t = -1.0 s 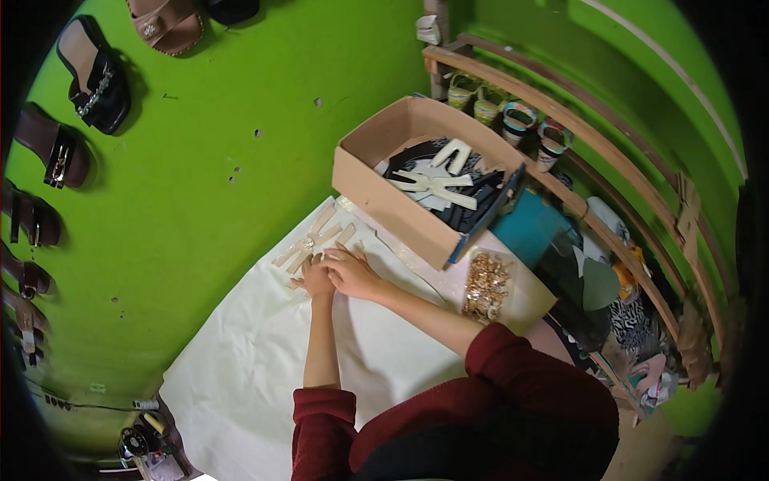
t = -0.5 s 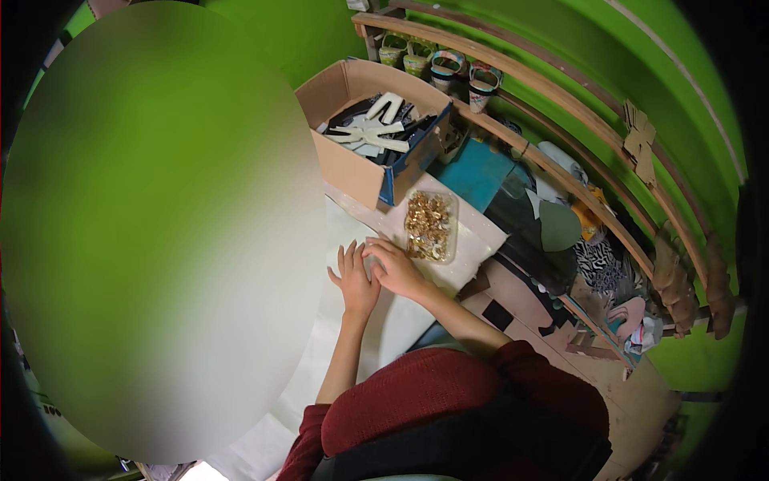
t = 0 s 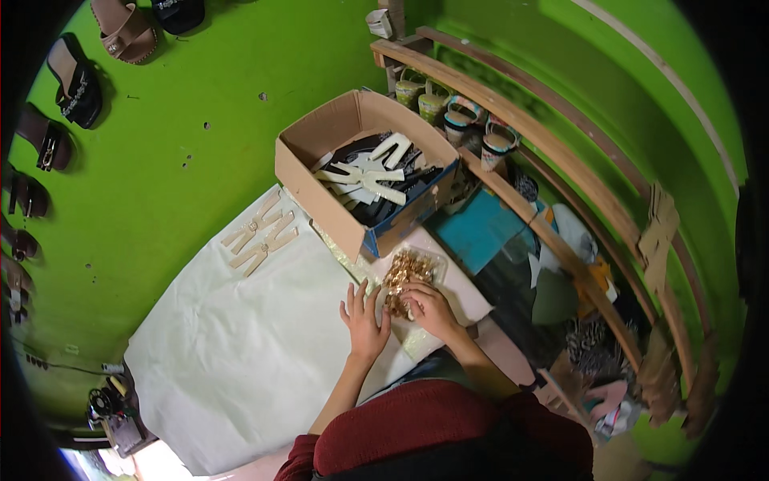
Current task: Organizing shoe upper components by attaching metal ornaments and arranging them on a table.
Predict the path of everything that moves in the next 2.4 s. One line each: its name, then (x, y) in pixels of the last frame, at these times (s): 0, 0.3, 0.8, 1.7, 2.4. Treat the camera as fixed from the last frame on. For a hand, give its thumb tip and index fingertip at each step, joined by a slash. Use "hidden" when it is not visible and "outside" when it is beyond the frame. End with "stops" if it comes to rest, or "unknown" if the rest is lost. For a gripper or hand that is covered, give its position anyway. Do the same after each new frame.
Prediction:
cream X-shaped shoe upper: (364, 178) (364, 178) (359, 181) (388, 134) (382, 120)
left hand: (386, 311)/(379, 288) (404, 289)/(402, 268) (393, 232)/(377, 213) (413, 216)/(403, 196) (409, 219)/(397, 204)
right hand: (412, 299)/(406, 297) (417, 278)/(410, 274) (372, 193)/(370, 187) (384, 141)/(394, 134) (392, 127)/(386, 115)

